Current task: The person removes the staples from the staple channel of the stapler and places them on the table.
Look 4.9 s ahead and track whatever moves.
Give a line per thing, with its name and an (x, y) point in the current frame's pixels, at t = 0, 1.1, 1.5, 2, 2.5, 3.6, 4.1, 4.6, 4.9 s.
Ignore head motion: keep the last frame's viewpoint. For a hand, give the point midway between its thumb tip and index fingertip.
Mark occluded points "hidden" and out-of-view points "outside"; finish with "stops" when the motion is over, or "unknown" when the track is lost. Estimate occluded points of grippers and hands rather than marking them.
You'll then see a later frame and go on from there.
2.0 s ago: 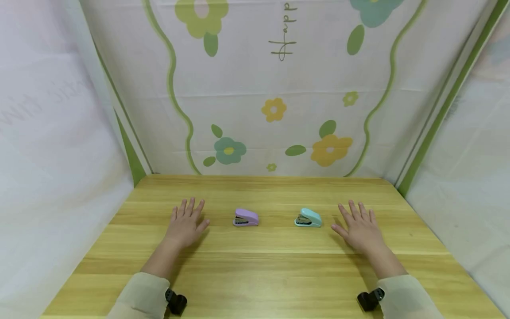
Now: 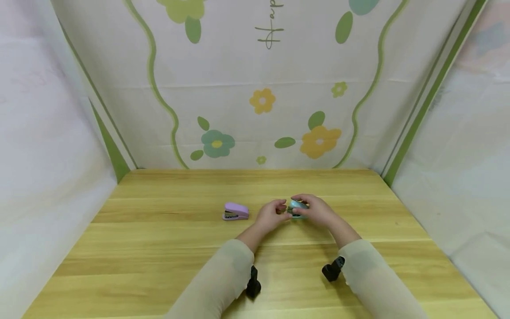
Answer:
teal mini stapler: (297, 210) (299, 210) (305, 212) (308, 212) (310, 213) (311, 211) stops
right hand: (293, 205) (299, 202) (310, 200) (320, 202) (327, 206) (299, 215) (296, 216) (295, 213) (295, 211)

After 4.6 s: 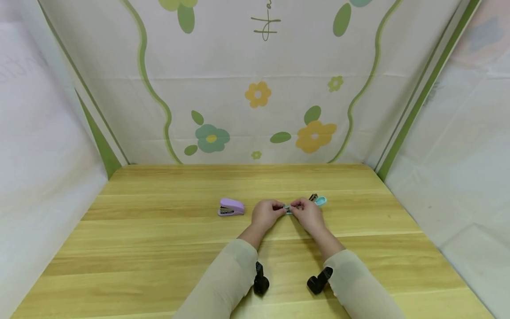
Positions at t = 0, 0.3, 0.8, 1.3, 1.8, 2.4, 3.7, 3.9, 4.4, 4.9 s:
silver strip of staples: (289, 208) (289, 208) (297, 213) (308, 224) stops
left hand: (286, 209) (286, 210) (286, 209) (286, 209) (287, 210) (284, 207) (218, 206) (223, 208) stops
right hand: (291, 208) (291, 206) (301, 214) (312, 225) (313, 228) (310, 223) (244, 202) (230, 204) (222, 203) (224, 202)

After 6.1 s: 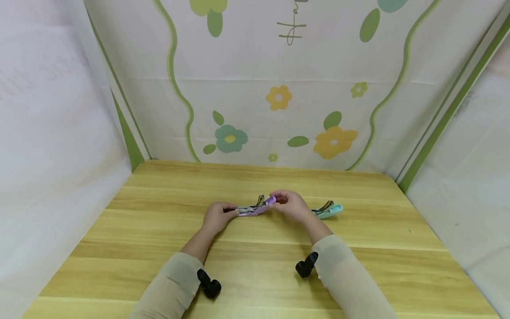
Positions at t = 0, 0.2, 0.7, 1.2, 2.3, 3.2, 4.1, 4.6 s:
silver strip of staples: hidden hidden hidden hidden (241, 210) (241, 208) (258, 225) (258, 228)
right hand: (269, 202) (271, 203) (273, 197) (256, 206) (242, 213) (241, 207) (259, 228) (260, 232)

